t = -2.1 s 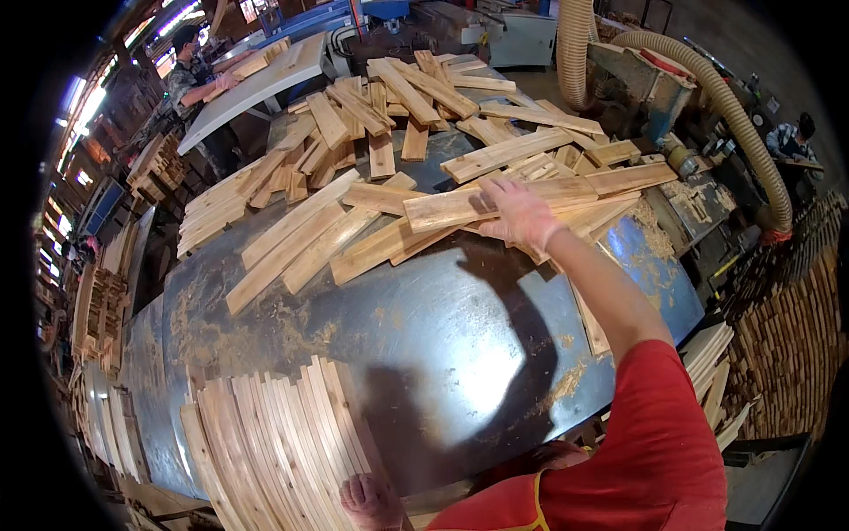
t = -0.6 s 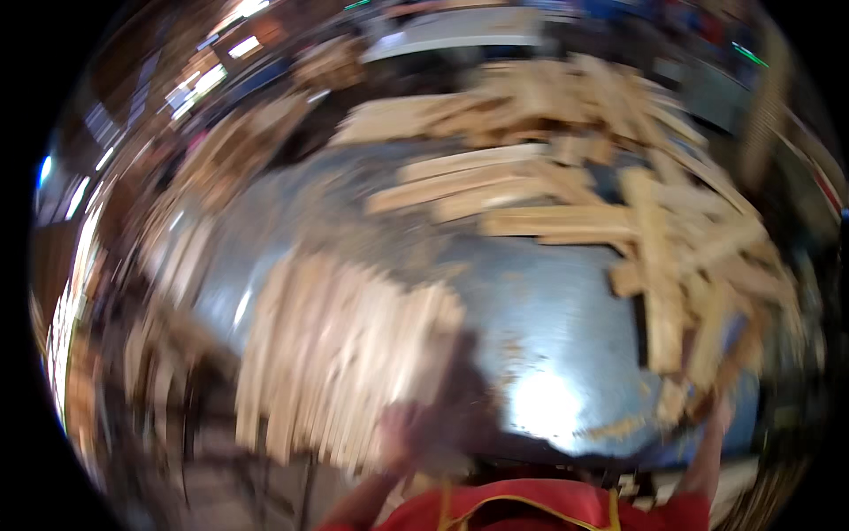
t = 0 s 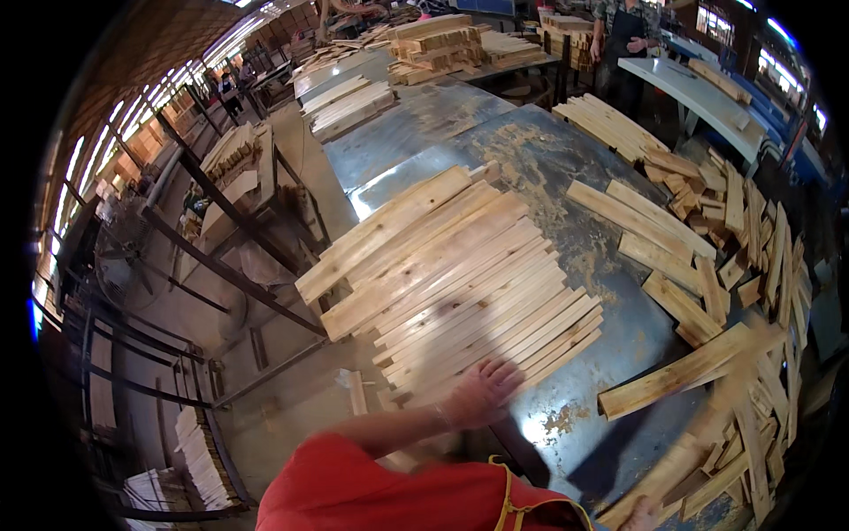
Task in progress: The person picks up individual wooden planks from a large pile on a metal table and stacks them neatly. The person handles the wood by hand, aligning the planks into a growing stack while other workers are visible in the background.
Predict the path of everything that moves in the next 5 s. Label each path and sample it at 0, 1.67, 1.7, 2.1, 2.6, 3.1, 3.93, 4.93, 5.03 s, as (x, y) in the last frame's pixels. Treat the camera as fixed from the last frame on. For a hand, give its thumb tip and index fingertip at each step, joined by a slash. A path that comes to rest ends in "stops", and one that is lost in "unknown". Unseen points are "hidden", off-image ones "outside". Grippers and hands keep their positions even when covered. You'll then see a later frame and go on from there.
light wooden plank: (683, 458) (585, 350) (574, 360) (570, 363) (558, 379) hidden hidden hidden hidden
knotty wooden plank: (690, 369) (690, 369) (690, 369) (658, 358) (529, 407) hidden hidden hidden hidden
bundle of pale planks: (511, 339) (511, 339) (511, 339) (511, 339) (511, 339) (504, 376) (555, 383) (517, 382) (517, 382)
left hand: (508, 401)/(527, 376) (573, 407)/(572, 382) (574, 395)/(574, 375) (515, 403)/(525, 383) (479, 416)/(487, 391) (384, 372)/(388, 373) (560, 366)/(539, 341) (464, 366)/(479, 344) (453, 352)/(473, 340)
right hand: (610, 469)/(612, 460) (617, 379)/(623, 355) (616, 374)/(625, 351) (660, 358)/(658, 355) (508, 427)/(531, 410) (561, 381)/(578, 374) (600, 379)/(601, 376) (509, 441)/(542, 423) (503, 441)/(534, 421)

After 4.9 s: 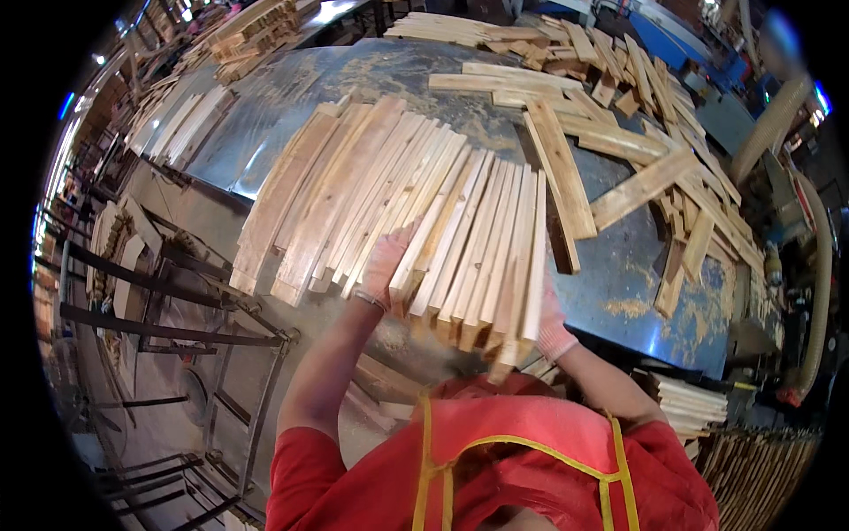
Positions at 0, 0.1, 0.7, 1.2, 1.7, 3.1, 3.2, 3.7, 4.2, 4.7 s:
bundle of pale planks: (478, 246) (476, 250) (476, 257) (464, 245) (458, 244) (458, 244) (458, 244) (458, 244) (472, 239) (452, 243)
honey-colored wooden plank: hidden hidden hidden hidden (372, 191) (330, 157) (345, 173) (337, 180) stops
yellowish knotty plank: hidden hidden hidden hidden hidden hidden hidden hidden (463, 187) (471, 171)
left hand: (427, 249)/(428, 224) (407, 251)/(418, 231) (451, 362)/(450, 370) (491, 316)/(475, 294) (356, 272)/(350, 249) (325, 174)/(315, 184) (333, 182)/(321, 191) (427, 259)/(421, 235) (462, 252)/(453, 242) (478, 227)/(476, 206)
right hand: (508, 295)/(524, 264) (502, 302)/(515, 269) (511, 272)/(504, 255) (502, 277)/(500, 257) (508, 250)/(509, 230) (536, 265)/(540, 243) (530, 276)/(534, 255) (510, 175)/(514, 155) (492, 156)/(482, 146) (506, 214)/(486, 202)

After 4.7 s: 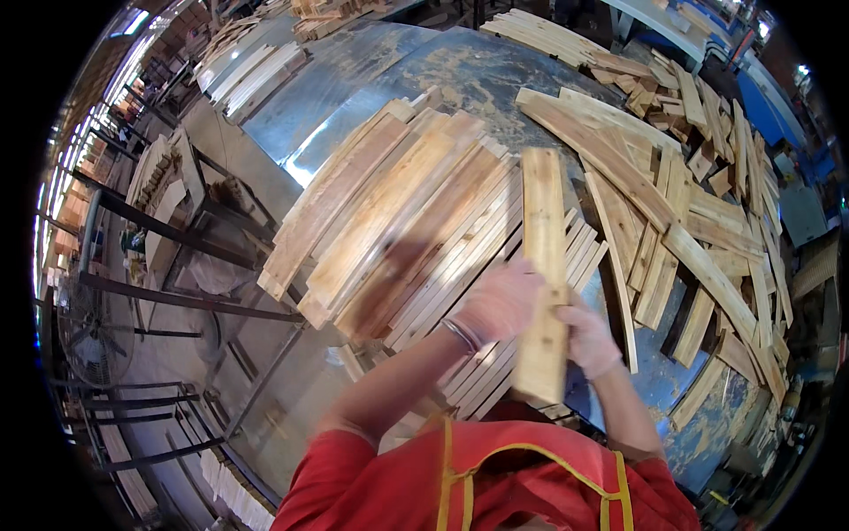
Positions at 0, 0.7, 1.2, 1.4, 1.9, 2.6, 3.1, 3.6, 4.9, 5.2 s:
bundle of pale planks: (497, 319) (522, 300) (519, 299) (503, 287) (464, 247) (382, 191) (378, 182) (392, 177) (385, 180) (385, 180)
yellowish knotty plank: (541, 272) (438, 222) (438, 222) (438, 222) hidden hidden hidden hidden hidden hidden
tan wooden plank: hidden (516, 285) (493, 225) (422, 217) (385, 177) (314, 136) (314, 136) hidden hidden hidden
golden wooden plank: hidden (551, 172) (551, 172) (551, 172) (551, 172) (551, 172) (527, 159) (541, 177) (454, 133) (454, 133)
bunch of yellowish planks: hidden hidden hidden hidden hidden hidden hidden (304, 133) (319, 140) (324, 129)
left hand: (530, 311)/(536, 284) (484, 324)/(478, 294) (499, 240)/(483, 236) (435, 239)/(419, 215) (362, 210)/(352, 180) (328, 181)/(309, 157) (333, 194)/(325, 188) (359, 211)/(362, 180) (316, 162)/(311, 159) (329, 158)/(319, 138)
right hand: (564, 307)/(548, 280) (578, 214)/(585, 194) (553, 328)/(562, 309) (532, 313)/(539, 298) (491, 279)/(493, 297) (398, 192)/(414, 201) (544, 173)/(558, 136) (495, 204)/(522, 181) (348, 165)/(382, 147) (351, 167)/(384, 154)

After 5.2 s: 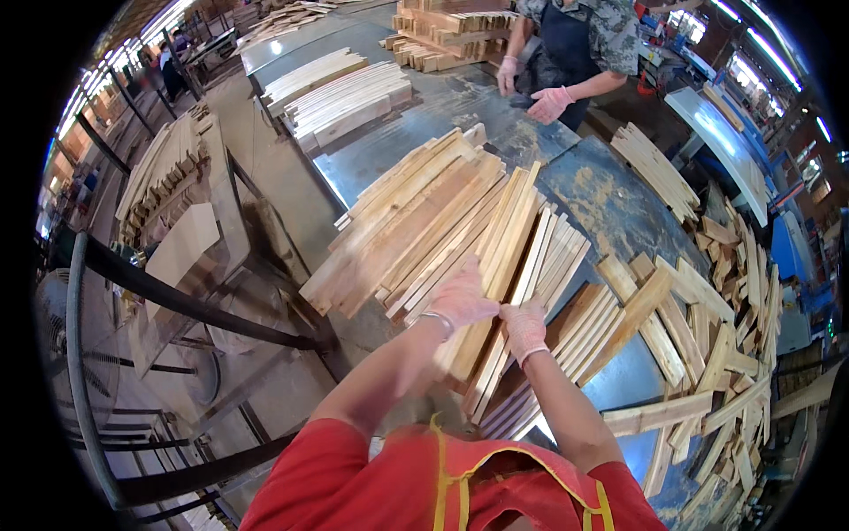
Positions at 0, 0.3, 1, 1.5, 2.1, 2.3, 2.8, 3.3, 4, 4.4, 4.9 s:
bundle of pale planks: (557, 358) (557, 358) (557, 358) (557, 358) (557, 358) (557, 358) (557, 358) (557, 358) (546, 338) (539, 344) (539, 344)
golden wooden plank: (626, 325) (626, 325) (626, 325) (626, 325) (626, 325) (626, 325) (626, 325) (622, 323) (587, 356) (597, 369) (597, 369)
bunch of yellowish planks: (494, 265) (487, 269) (492, 252) (483, 256) (467, 270) (492, 282) (498, 284) (500, 273) (497, 295) stops
small bunch of planks: (517, 305) (532, 294) (423, 219) (422, 235) (422, 235) (422, 235) (422, 235) (422, 235) (422, 235) (422, 235) hidden
pinkish wooden plank: hidden hidden hidden (495, 284) (514, 314) (507, 291) (505, 304) (521, 314) stops
left hand: (493, 308)/(468, 262) (492, 298)/(473, 260) (501, 308)/(484, 284) (460, 303)/(454, 242) (444, 291)/(442, 245) (483, 316)/(482, 273) (490, 321)/(481, 282) (483, 329)/(469, 272) (530, 414)/(546, 376) (523, 406)/(539, 375) (603, 437)/(615, 406)
right hand: (500, 313)/(529, 298) (535, 292)/(548, 271) (442, 226)/(451, 206) (469, 301)/(506, 284) (528, 314)/(524, 301) (507, 320)/(511, 311) (510, 338)/(505, 319) (609, 330)/(611, 326) (537, 401)/(544, 369) (667, 421)/(679, 416) (663, 425)/(689, 412)

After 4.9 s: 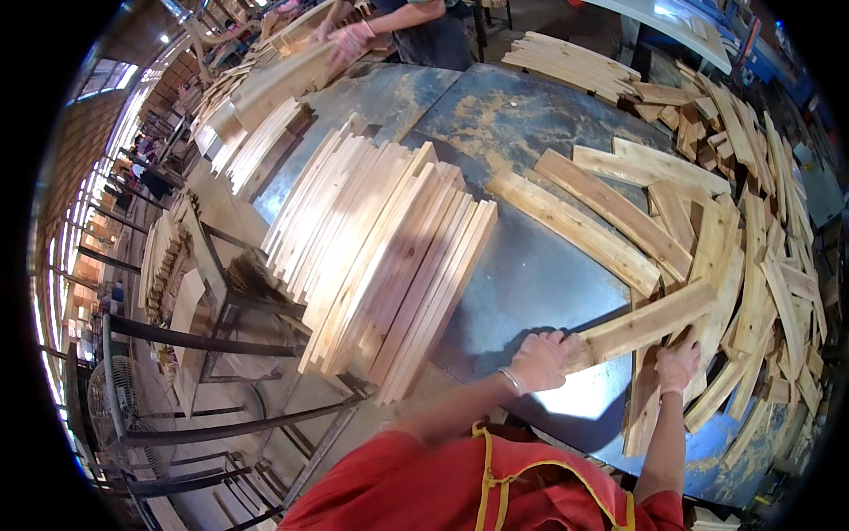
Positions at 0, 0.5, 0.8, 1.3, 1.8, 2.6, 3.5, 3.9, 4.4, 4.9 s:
light wooden plank: (637, 328) (493, 312) (465, 293) (474, 289) (474, 289) hidden hidden hidden hidden hidden
pale wooden plank: (710, 312) (507, 315) (478, 297) (482, 295) (482, 295) hidden hidden hidden hidden hidden
brownish wooden plank: (613, 212) (613, 212) (613, 212) (616, 210) (582, 221) (519, 320) (519, 320) hidden hidden hidden
yellowish wooden plank: (577, 232) (577, 232) (577, 232) (577, 232) (560, 228) (512, 321) (512, 321) hidden hidden hidden
tan wooden plank: hidden hidden hidden hidden (709, 274) (647, 365) (518, 322) (487, 295) stops
golden knotty plank: hidden hidden hidden hidden hidden (703, 370) (656, 319) (494, 298) (535, 289) (568, 296)
left hand: (559, 379)/(570, 338) (463, 404)/(466, 377) (458, 364)/(450, 331) (444, 356)/(438, 334) (436, 354)/(432, 327) (486, 363)/(487, 327) (509, 380)/(513, 367) (489, 343)/(492, 343) (483, 331)/(484, 290) (481, 346)/(479, 315)
right hand: (666, 349)/(698, 326) (482, 399)/(497, 361) (454, 343)/(468, 322) (649, 249)/(657, 227) (592, 283)/(602, 237) (645, 366)/(662, 361) (653, 330)/(646, 318) (508, 317)/(494, 318) (599, 324)/(550, 310) (611, 352)/(636, 317)

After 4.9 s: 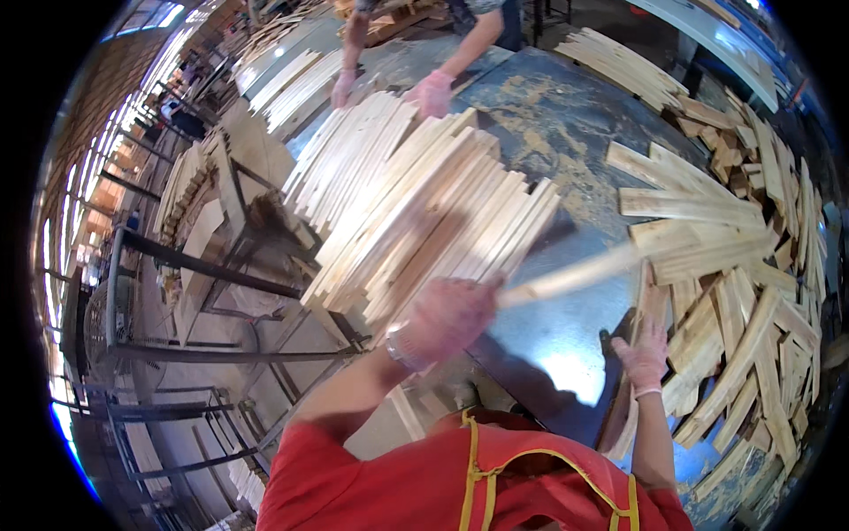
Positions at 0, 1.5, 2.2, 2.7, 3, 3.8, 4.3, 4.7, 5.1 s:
light wooden plank: hidden (681, 353) (640, 341) (575, 344) (534, 296) hidden hidden hidden (491, 315)
golden wooden plank: hidden hidden (620, 352) (616, 337) (571, 331) (693, 449) outside hidden hidden
tan wooden plank: hidden hidden hidden hidden hidden hidden (675, 307) (695, 314) (635, 400)
left hand: (484, 311)/(487, 281) (569, 385)/(575, 355) (560, 375)/(564, 365) (535, 404)/(545, 393) (489, 379)/(500, 365) (592, 390)/(601, 359) (676, 317)/(666, 299) (683, 334)/(679, 332) (604, 426)/(605, 418)
right hand: (610, 347)/(640, 318) (685, 361)/(703, 336) (622, 374)/(654, 359) (583, 386)/(569, 354) (538, 364)/(553, 334) (660, 471)/(673, 452) outside outside (675, 478)/(674, 467)

